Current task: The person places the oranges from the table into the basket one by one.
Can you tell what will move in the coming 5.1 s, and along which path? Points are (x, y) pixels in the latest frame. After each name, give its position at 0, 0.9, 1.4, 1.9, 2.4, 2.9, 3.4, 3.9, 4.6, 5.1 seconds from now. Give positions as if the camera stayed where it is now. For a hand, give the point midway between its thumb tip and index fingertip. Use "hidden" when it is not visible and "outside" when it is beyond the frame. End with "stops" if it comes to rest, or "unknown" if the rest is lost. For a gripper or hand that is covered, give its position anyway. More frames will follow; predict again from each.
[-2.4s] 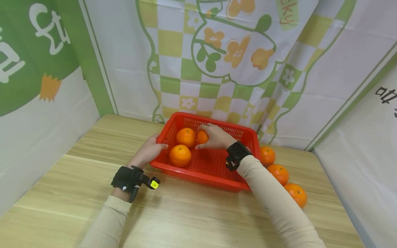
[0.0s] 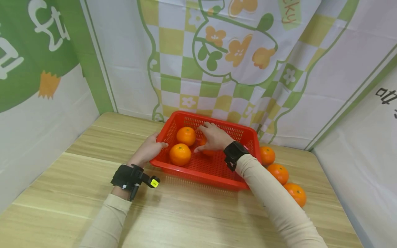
orange: (205, 145) (222, 144) stops
right hand: (190, 141) (206, 129) (218, 130) (232, 131) (255, 136) (273, 148) (278, 168) (279, 181) (277, 187) (275, 189)

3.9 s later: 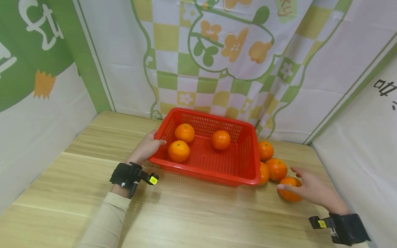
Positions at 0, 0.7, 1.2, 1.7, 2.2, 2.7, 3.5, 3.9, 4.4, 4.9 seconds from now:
orange: (290, 189) (289, 187) (289, 187) (289, 187) (290, 187) (291, 186) (287, 175) (284, 167) (273, 157) (255, 147)
right hand: (278, 176) (276, 182) (274, 184) (274, 185) (276, 184) (276, 182) (269, 173) (265, 164) (256, 155) (238, 147)

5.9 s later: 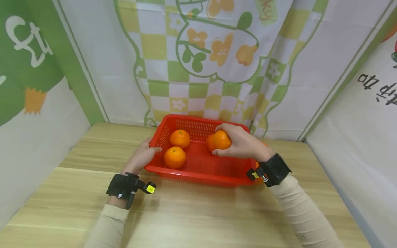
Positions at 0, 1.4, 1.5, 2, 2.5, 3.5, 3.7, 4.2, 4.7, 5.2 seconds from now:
orange: (222, 141) (199, 150) (199, 151) (194, 157) (194, 159) (194, 161) stops
right hand: (209, 142) (188, 153) (188, 154) (185, 162) (184, 162) (182, 163) (182, 162) (182, 161) (184, 155) (189, 150)

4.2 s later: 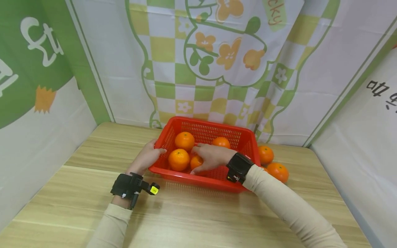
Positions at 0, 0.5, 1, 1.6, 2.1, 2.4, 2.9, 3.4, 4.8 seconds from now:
right hand: (187, 164) (188, 157) (194, 152) (206, 147) (215, 145) (223, 146) (235, 152) (245, 155) (263, 171)

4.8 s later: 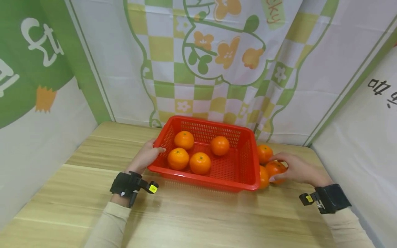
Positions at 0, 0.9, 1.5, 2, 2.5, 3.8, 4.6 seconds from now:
orange: (276, 172) (275, 174) (273, 173) (274, 173) (274, 173) (279, 169) (281, 166)
right hand: (262, 170) (260, 174) (259, 177) (259, 177) (259, 178) (264, 173) (265, 169)

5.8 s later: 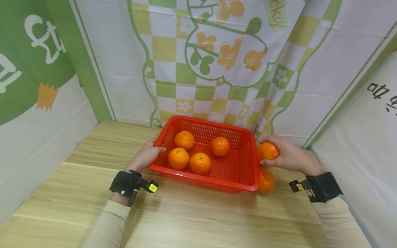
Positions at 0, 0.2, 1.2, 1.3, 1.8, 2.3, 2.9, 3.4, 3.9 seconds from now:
orange: (269, 152) (265, 149) (244, 141) (241, 141) (234, 142) (231, 143) (227, 146) (225, 148) (224, 150)
right hand: (253, 154) (250, 152) (230, 144) (228, 144) (222, 146) (219, 146) (213, 145) (211, 151) (210, 151)

